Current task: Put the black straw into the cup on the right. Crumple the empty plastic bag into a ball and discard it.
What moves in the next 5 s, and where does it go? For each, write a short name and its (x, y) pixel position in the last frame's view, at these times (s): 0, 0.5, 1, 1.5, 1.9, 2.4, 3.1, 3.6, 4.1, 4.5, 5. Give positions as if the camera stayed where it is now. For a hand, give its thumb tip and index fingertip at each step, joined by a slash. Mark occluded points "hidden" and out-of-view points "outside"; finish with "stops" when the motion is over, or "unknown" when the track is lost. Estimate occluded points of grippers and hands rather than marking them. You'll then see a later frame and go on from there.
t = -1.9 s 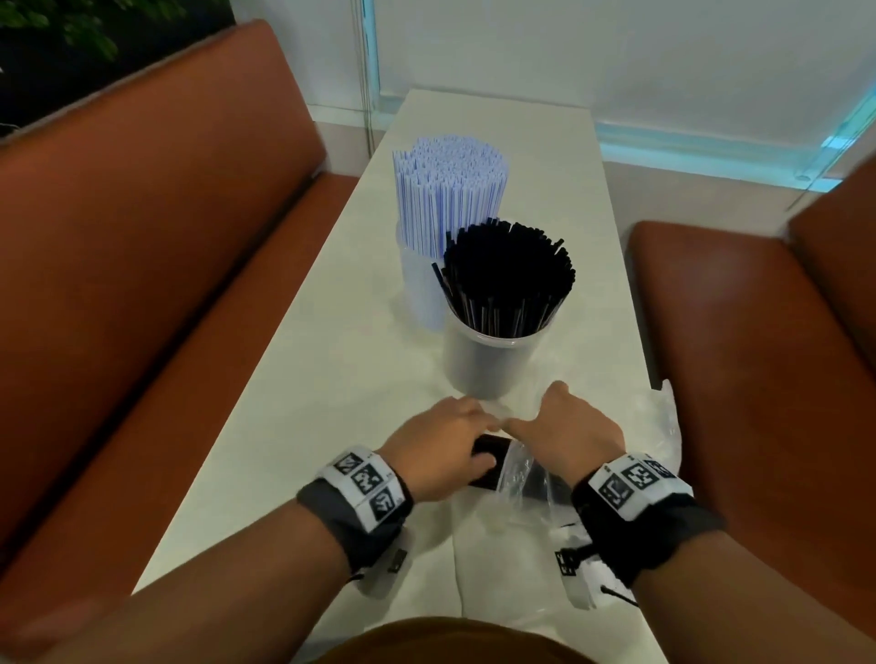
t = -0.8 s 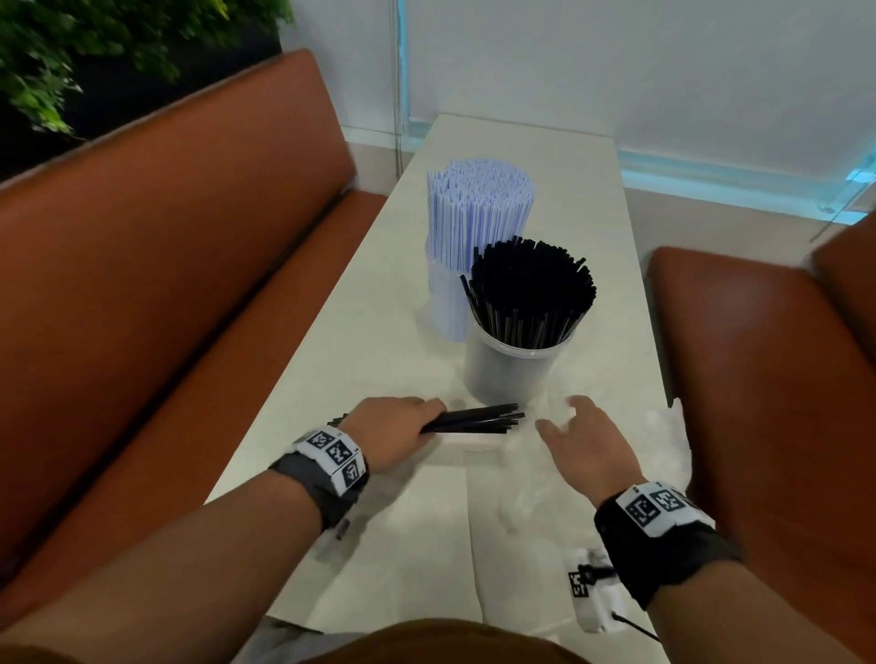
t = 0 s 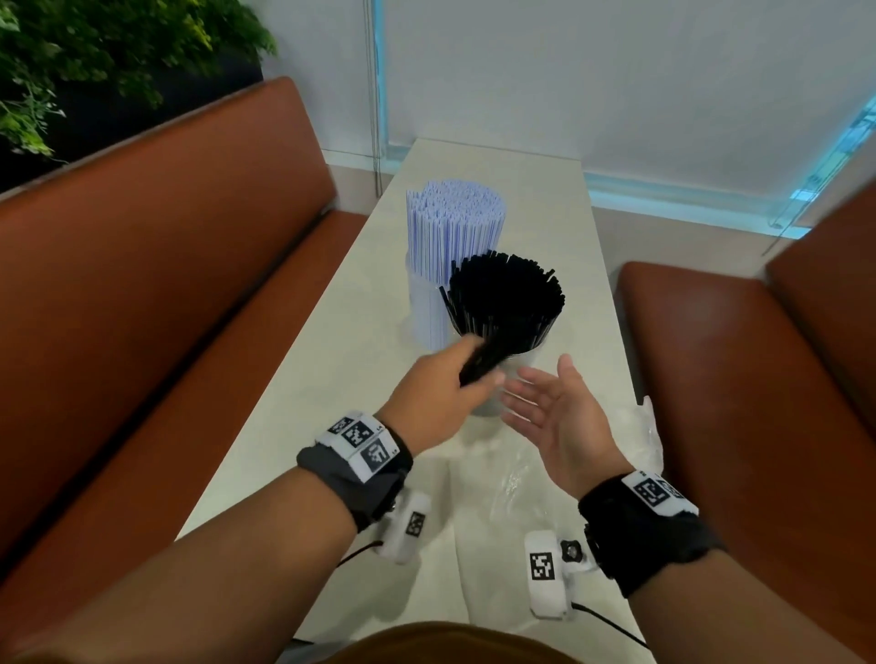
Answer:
bundle of black straws: (479, 363) (481, 313) (471, 322) (466, 239) (469, 239) (494, 292) hidden hidden hidden hidden hidden
left hand: (499, 372)/(496, 366) (517, 307)/(504, 308) (500, 307)/(491, 296) (489, 205)/(488, 206) (484, 191)/(484, 194) (520, 292)/(509, 290) (530, 264)/(512, 209) (526, 266)/(526, 229) (539, 324)/(530, 278) (537, 313)/(520, 270) (549, 429)/(512, 419)
right hand: (561, 358)/(517, 374) (535, 362)/(481, 376) (482, 408)/(485, 415) (506, 363)/(514, 361) (503, 358)/(512, 364) (504, 361)/(515, 363) (502, 359)/(516, 365) (500, 361)/(513, 363) (507, 366)/(512, 355) (521, 369)/(515, 345) (629, 445)/(648, 460)

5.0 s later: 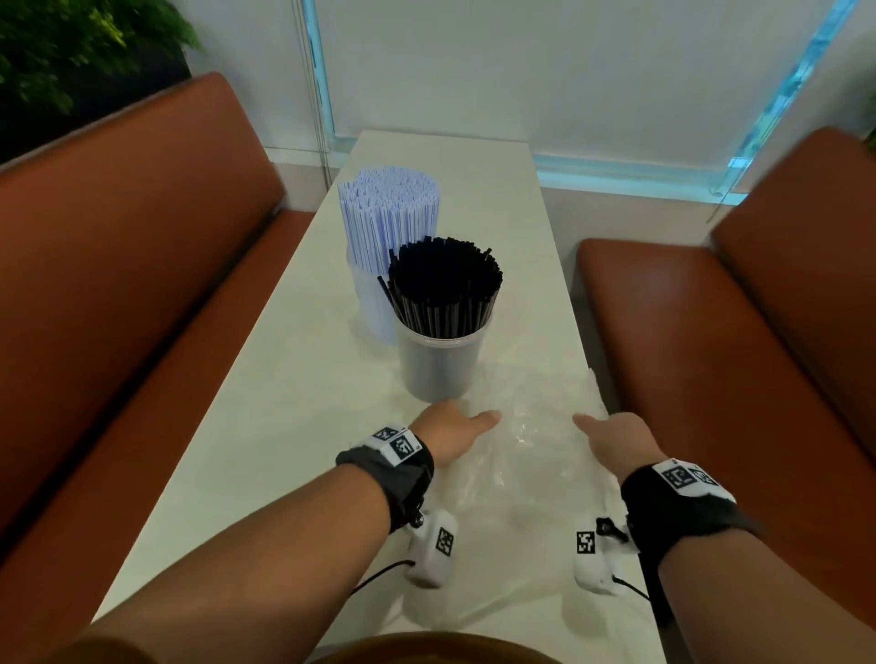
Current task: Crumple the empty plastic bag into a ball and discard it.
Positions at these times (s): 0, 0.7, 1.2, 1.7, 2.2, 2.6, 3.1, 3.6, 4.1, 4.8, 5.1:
clear plastic bag: (523, 479) (524, 469) (484, 506) (447, 516) (458, 473) (461, 466) (443, 459) (430, 521) (428, 500) (443, 502) (427, 474)
left hand: (501, 409)/(468, 404) (475, 401)/(475, 410) (416, 485)/(391, 449) (383, 489)/(333, 481) (383, 450)/(387, 439) (383, 476)/(393, 468) (340, 452)/(351, 444) (375, 430)/(384, 414) (439, 463)/(452, 465) (442, 486)/(450, 479) (394, 475)/(402, 463)
right hand: (581, 416)/(602, 428) (609, 391)/(596, 399) (538, 413)/(558, 416) (516, 454)/(523, 461) (516, 473)/(508, 448) (520, 466)/(511, 445) (520, 468)/(502, 461) (437, 524)/(433, 511) (445, 469)/(425, 472) (462, 499)/(447, 461) (457, 485)/(435, 461)

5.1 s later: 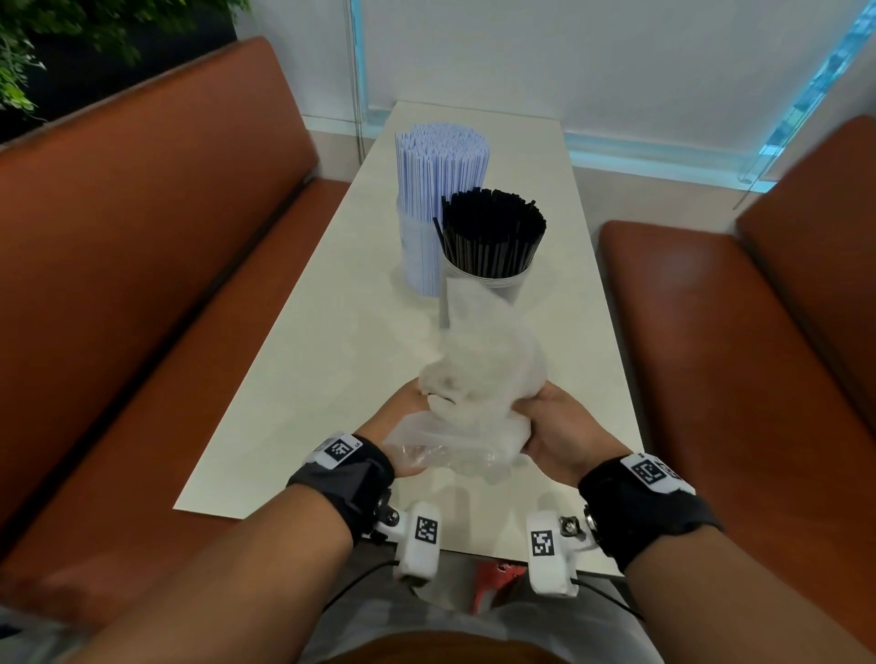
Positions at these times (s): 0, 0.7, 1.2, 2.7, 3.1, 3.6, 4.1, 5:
clear plastic bag: (476, 383) (523, 428) (487, 386) (721, 403) (749, 453) (682, 510) (651, 518) hidden
left hand: (439, 396)/(447, 385) (486, 402)/(459, 397) (487, 380)/(492, 376) (727, 416)/(704, 414) (742, 470)/(730, 469) (697, 508)/(663, 491) (655, 514)/(645, 512) (761, 490)/(763, 498)
right hand: (499, 400)/(480, 380) (518, 366)/(502, 367) (485, 401)/(478, 372) (728, 405)/(704, 401) (745, 469)/(741, 474) (679, 516)/(681, 525) (644, 528)/(641, 528) (733, 527)/(725, 513)

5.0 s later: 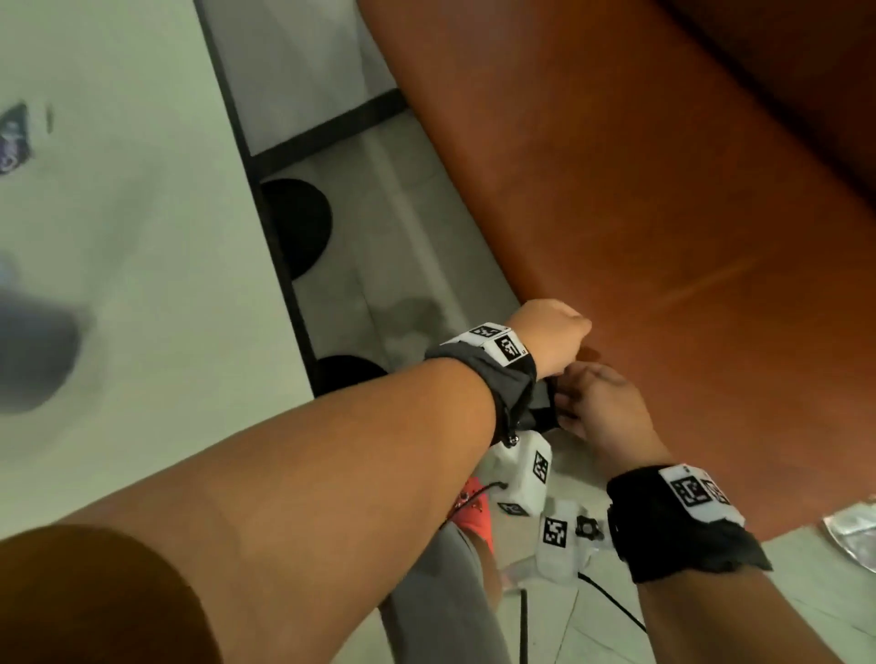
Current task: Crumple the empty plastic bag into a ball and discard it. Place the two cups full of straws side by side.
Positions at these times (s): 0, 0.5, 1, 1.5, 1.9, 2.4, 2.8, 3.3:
cup of black straws: (14, 342) (14, 342) (14, 342) outside outside (18, 63) (36, 72) (44, 81)
left hand: (586, 322)/(589, 334) (166, 345)/(196, 383) outside outside outside outside outside outside
right hand: (576, 381)/(562, 369) (261, 375)/(239, 363) outside outside outside outside outside outside

